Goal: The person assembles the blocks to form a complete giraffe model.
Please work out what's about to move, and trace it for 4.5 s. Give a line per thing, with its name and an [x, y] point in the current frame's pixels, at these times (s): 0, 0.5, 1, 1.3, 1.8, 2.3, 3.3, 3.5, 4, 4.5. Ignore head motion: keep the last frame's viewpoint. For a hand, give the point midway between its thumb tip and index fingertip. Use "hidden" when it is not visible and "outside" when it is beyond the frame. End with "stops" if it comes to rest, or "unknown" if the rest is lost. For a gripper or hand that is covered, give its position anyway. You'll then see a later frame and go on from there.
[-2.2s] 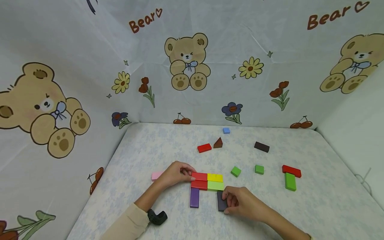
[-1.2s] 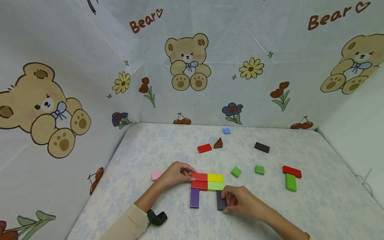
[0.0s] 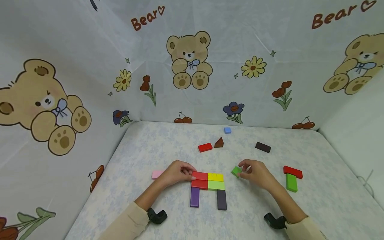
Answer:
small green square block: [236, 171] [236, 172] [237, 171] [237, 171] [235, 171] [222, 178] [205, 203] [204, 210] [202, 213] [201, 214]
right hand: [241, 172] [241, 174] [242, 174] [241, 175] [240, 173] [227, 182] [210, 208] [209, 213] [206, 218] [205, 219]

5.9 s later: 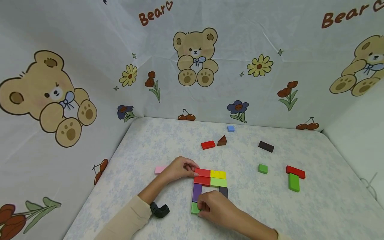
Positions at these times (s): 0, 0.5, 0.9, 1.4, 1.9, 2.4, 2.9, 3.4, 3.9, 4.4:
small green square block: [263, 169] [263, 169] [263, 169] [263, 169] [263, 169] [263, 169] [265, 170] [263, 171] [258, 168] [247, 174]
right hand: [201, 216] [201, 215] [211, 195] [240, 167] [265, 159] [271, 166] [271, 173] [269, 174] [262, 171] [251, 178]

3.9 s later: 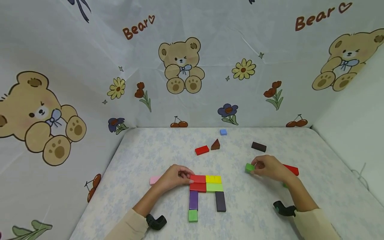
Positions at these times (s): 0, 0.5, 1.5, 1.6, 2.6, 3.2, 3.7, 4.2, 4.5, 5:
small green square block: [250, 168] [239, 175] [230, 220] [228, 220] [221, 216] stops
right hand: [254, 171] [244, 179] [234, 224] [233, 225] [227, 224] [226, 224] [232, 198] [246, 161] [252, 150] [261, 147]

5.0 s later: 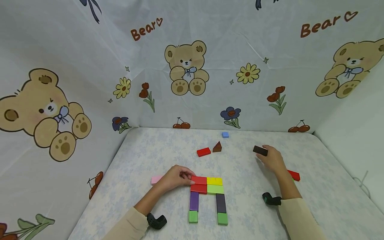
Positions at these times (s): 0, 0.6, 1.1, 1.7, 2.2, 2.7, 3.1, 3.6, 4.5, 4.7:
dark brown rectangular block: [260, 151] [256, 152] [256, 152] [254, 154] [240, 164] [230, 171] [230, 176] [230, 179] stops
right hand: [263, 151] [261, 154] [260, 153] [258, 156] [243, 165] [233, 173] [232, 177] [233, 178] [229, 178] [229, 178]

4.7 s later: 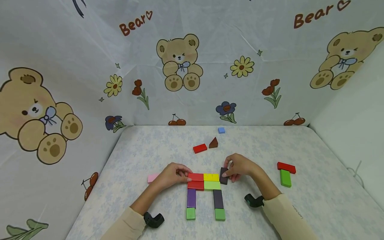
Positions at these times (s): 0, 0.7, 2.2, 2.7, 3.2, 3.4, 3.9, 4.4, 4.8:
long green rectangular block: [286, 178] [286, 178] [286, 178] [286, 178] [285, 179] [284, 180] [270, 178] [251, 171] [241, 163]
right hand: [226, 174] [227, 168] [278, 168] [291, 179] [290, 182] [289, 183] [273, 182] [253, 174] [244, 167]

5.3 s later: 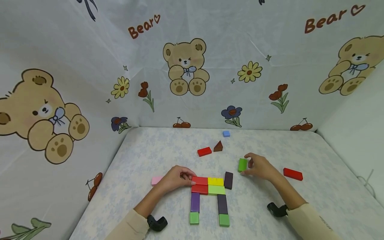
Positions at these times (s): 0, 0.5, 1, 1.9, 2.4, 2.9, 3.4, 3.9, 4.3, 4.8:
long green rectangular block: [242, 165] [238, 164] [233, 164] [232, 167] [231, 165] [231, 165] [233, 169] stops
right hand: [246, 167] [242, 165] [237, 164] [236, 166] [235, 165] [235, 165] [240, 165] [271, 158] [293, 163] [302, 175]

